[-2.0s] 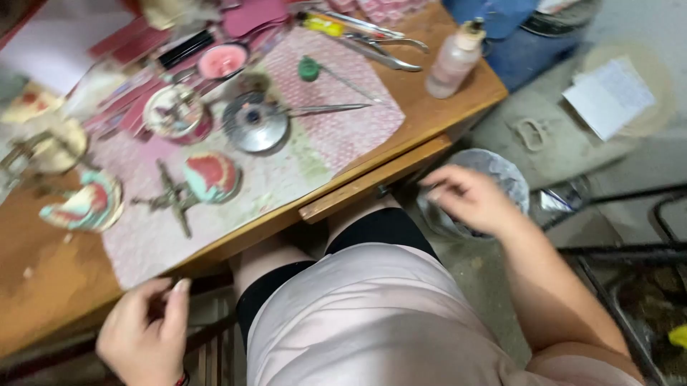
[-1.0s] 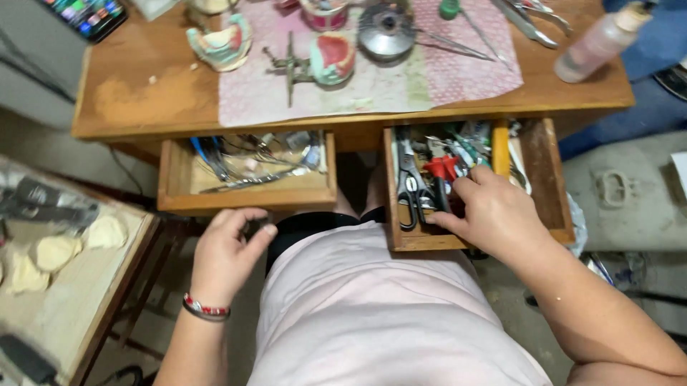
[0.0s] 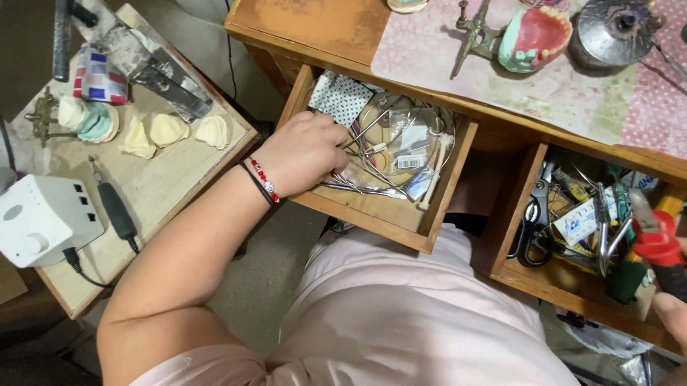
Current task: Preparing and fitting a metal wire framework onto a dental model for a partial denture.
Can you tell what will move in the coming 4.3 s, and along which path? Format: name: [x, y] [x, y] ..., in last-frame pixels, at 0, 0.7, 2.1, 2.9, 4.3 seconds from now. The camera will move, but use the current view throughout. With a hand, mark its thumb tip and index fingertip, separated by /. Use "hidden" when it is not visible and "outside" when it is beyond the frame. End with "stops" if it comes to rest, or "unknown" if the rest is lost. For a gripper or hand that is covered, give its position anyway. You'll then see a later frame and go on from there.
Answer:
red and black cutting pliers: [657, 241] [664, 179] [494, 66] [439, 170] [509, 72]
coil of metal wire with clear plastic wrapper: [386, 134] [350, 128] [407, 145] [360, 141] [384, 139]
left hand: [328, 177]/[331, 170] [314, 143]/[320, 149] [401, 128]/[399, 114] [349, 172]/[318, 148] [337, 104]/[344, 106]
right hand: [632, 276]/[648, 230] [629, 235]/[631, 217] [467, 129]/[467, 124] [414, 192]/[415, 183] [460, 129]/[461, 118]

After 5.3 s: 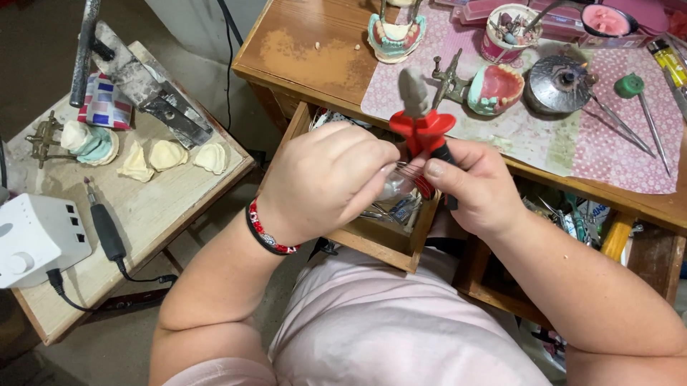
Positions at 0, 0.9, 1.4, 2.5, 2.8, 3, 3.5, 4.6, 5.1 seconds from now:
red and black cutting pliers: [423, 131] [433, 127] [440, 134] [445, 110] [436, 122] [437, 118] [513, 70] [456, 111] [481, 98]
coil of metal wire with clear plastic wrapper: [392, 184] [390, 185] [399, 185] [388, 181] [392, 184] [387, 177] [375, 152] [358, 160] [363, 158]
left hand: [386, 160]/[391, 159] [371, 177]/[374, 158] [382, 181]/[388, 164] [353, 149]/[358, 144] [381, 164]/[401, 146] [386, 159]/[403, 145] [322, 114]/[331, 104] [298, 107]/[296, 95] [287, 123]/[307, 113]
right hand: [428, 166]/[410, 169] [429, 165]/[407, 149] [443, 175]/[430, 181] [440, 150]/[419, 150] [432, 157]/[415, 168] [431, 152]/[410, 143] [481, 120]/[464, 112] [449, 159]/[420, 152] [460, 155]/[446, 140]

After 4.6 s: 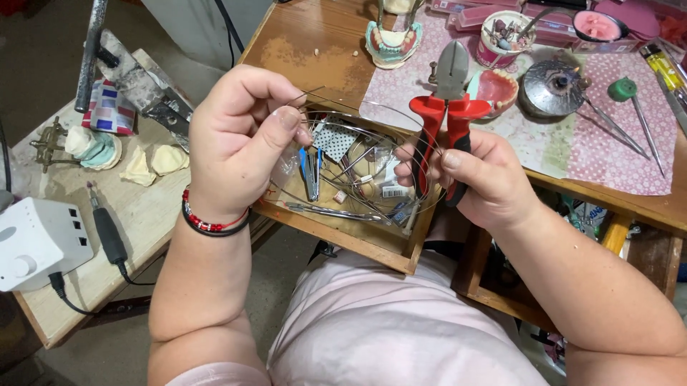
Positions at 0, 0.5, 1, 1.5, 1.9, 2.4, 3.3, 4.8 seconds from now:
red and black cutting pliers: [449, 113] [471, 101] [625, 133] [549, 255] [526, 240] stops
coil of metal wire with clear plastic wrapper: [354, 161] [359, 158] [315, 136] [324, 106] [373, 145] [354, 93] [407, 126] [425, 154]
left hand: [296, 109]/[294, 98] [285, 124]/[304, 115] [215, 94]/[223, 85] [217, 66]/[222, 55] [299, 103]/[309, 90] [252, 63]/[256, 51] [337, 114]/[377, 104] [382, 201]/[376, 134]
right hand: [443, 160]/[416, 154] [454, 156]/[441, 142] [582, 182]/[581, 152] [559, 289]/[573, 272] [522, 155]/[510, 136] [592, 78]/[588, 81] [506, 100]/[493, 108] [510, 95]/[505, 96]

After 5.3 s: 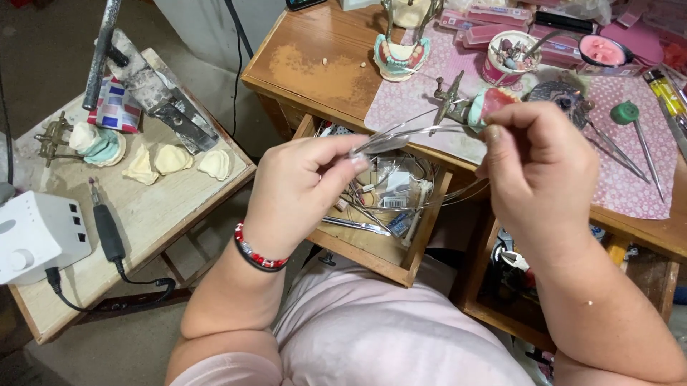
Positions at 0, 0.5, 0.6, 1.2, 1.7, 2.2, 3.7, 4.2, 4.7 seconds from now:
coil of metal wire with clear plastic wrapper: [419, 161] [424, 159] [421, 156] [426, 152] [426, 154] [427, 155] [434, 164] stops
left hand: [362, 161]/[366, 142] [391, 140]/[403, 122] [385, 135]/[395, 120] [370, 129]/[382, 116] [376, 133]/[389, 120] [378, 135]/[391, 122] [405, 150]/[414, 132] [399, 147]/[409, 130] [412, 160]/[421, 140]
right hand: [497, 125]/[491, 126] [486, 134]/[479, 134] [507, 125]/[505, 120] [505, 131]/[491, 127] [506, 132]/[492, 131] [517, 129]/[498, 132] [493, 136]/[474, 139] [496, 136]/[489, 143] [466, 148]/[453, 149]

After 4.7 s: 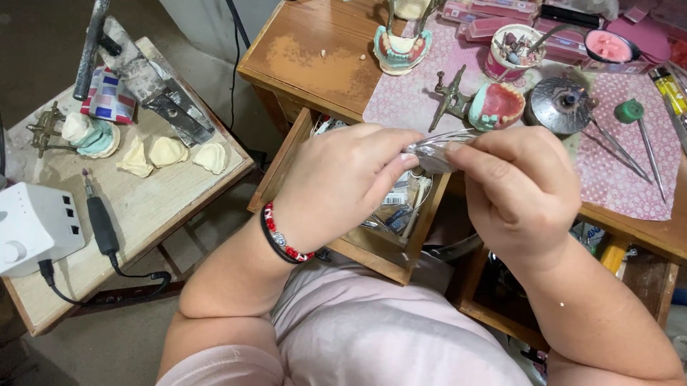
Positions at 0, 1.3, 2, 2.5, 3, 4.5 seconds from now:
coil of metal wire with clear plastic wrapper: [438, 161] [413, 142] [426, 157] [425, 169] [426, 176] [413, 168]
left hand: [411, 158]/[421, 137] [353, 107]/[360, 90] [385, 144]/[398, 134] [399, 169]/[405, 129] [398, 162]/[399, 163] [400, 164]/[404, 126]
right hand: [467, 147]/[454, 147] [481, 126]/[483, 138] [440, 148]/[473, 96] [464, 144]/[461, 143] [466, 146]/[464, 167] [453, 148]/[442, 141]

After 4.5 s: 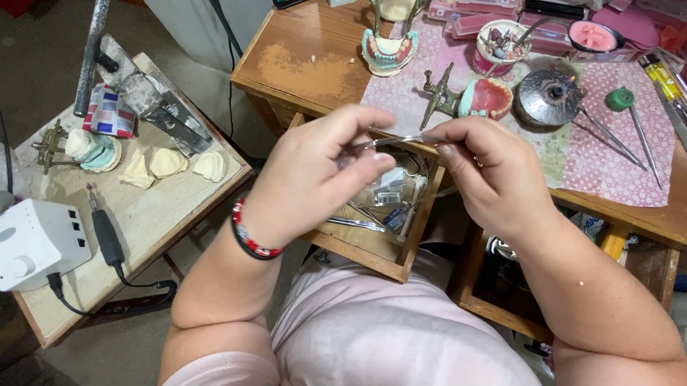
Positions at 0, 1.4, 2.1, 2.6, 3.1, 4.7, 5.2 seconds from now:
coil of metal wire with clear plastic wrapper: [403, 166] [400, 125] [404, 115] [375, 116] [215, 129] [328, 139] [303, 149]
left hand: [388, 162]/[390, 126] [312, 118]/[336, 94] [293, 112]/[319, 129] [269, 100]/[288, 125] [147, 84]/[179, 120] [223, 138]/[251, 160] [224, 132]/[250, 161]
right hand: [442, 145]/[430, 138] [491, 114]/[482, 119] [503, 110]/[494, 116] [469, 124]/[459, 105] [520, 104]/[559, 40] [445, 35]/[424, 16] unknown

